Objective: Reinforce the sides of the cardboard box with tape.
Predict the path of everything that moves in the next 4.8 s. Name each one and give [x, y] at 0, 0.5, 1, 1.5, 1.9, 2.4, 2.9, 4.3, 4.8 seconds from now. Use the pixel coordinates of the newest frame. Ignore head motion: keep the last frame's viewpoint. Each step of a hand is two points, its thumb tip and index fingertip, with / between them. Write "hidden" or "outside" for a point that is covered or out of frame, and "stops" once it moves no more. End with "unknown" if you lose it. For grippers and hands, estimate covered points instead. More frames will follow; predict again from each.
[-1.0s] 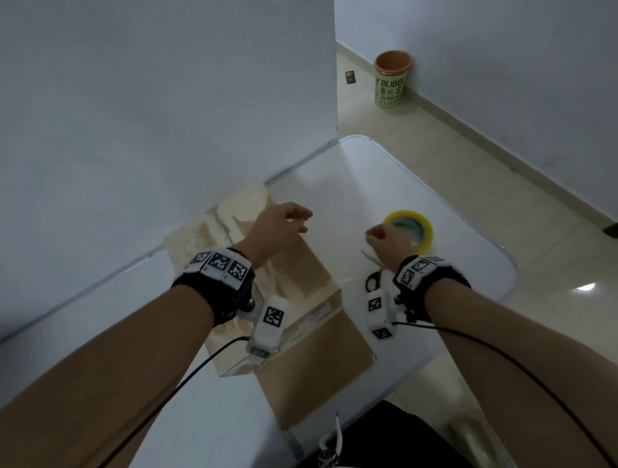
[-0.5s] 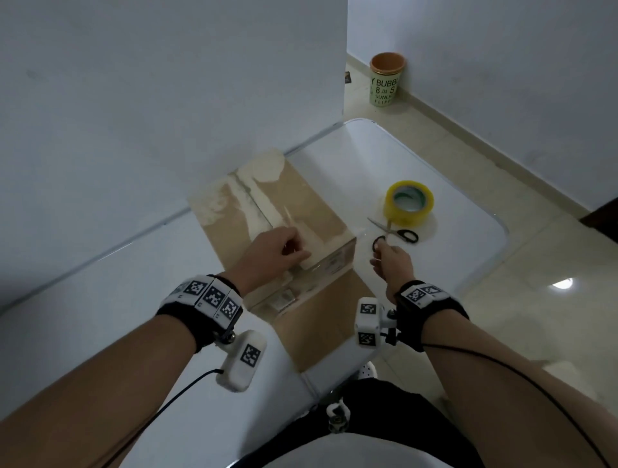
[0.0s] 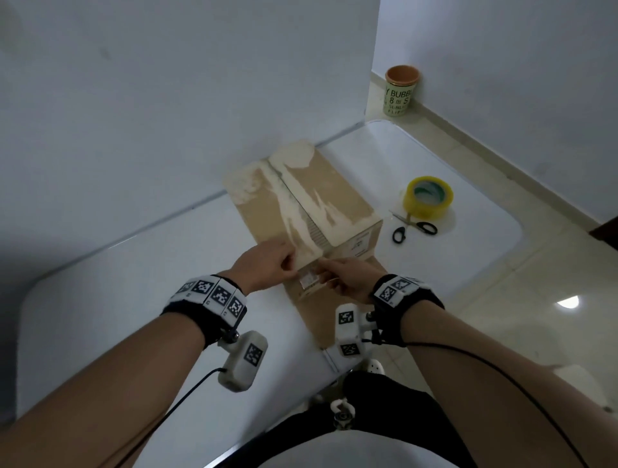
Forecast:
strip of clear tape: [311, 267] [320, 260] [333, 252] [340, 250] [353, 244] [356, 242] [348, 251] hidden hidden
left hand: [301, 271]/[286, 266] [296, 275]/[285, 268] [294, 276]/[285, 268] [319, 271]/[296, 266] [378, 230]/[372, 196] [377, 232]/[370, 200] [376, 232]/[370, 202] [293, 279]/[293, 224] [275, 242]/[270, 247]
right hand: [318, 259]/[316, 274] [334, 240]/[337, 250] [364, 221]/[367, 233] [370, 220]/[370, 230] [397, 202]/[390, 210] [381, 214]/[383, 219] [372, 219]/[372, 223] [371, 208]/[371, 216] [356, 216]/[352, 229]

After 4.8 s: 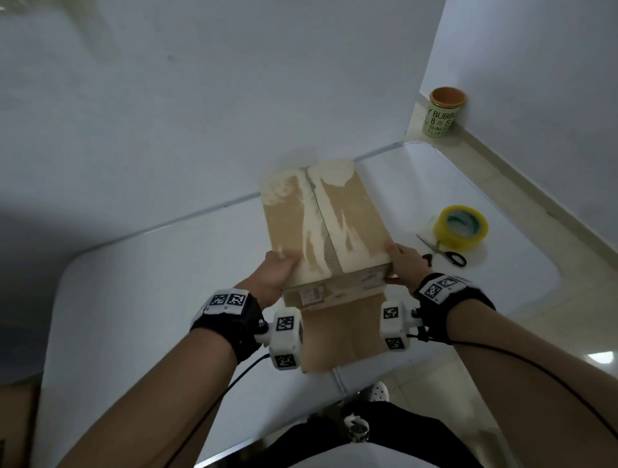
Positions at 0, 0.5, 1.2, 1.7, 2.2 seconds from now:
brown cardboard box: [326, 246] [322, 243] [326, 249] [328, 233] [316, 227]
left hand: [301, 253]/[295, 257] [311, 206]/[305, 198] [309, 240]/[295, 203] [317, 236]/[337, 192] [284, 246]/[320, 216]
right hand: [385, 238]/[379, 250] [382, 257]/[375, 277] [369, 295]/[365, 291] [392, 267]/[392, 262] [386, 195]/[392, 188]

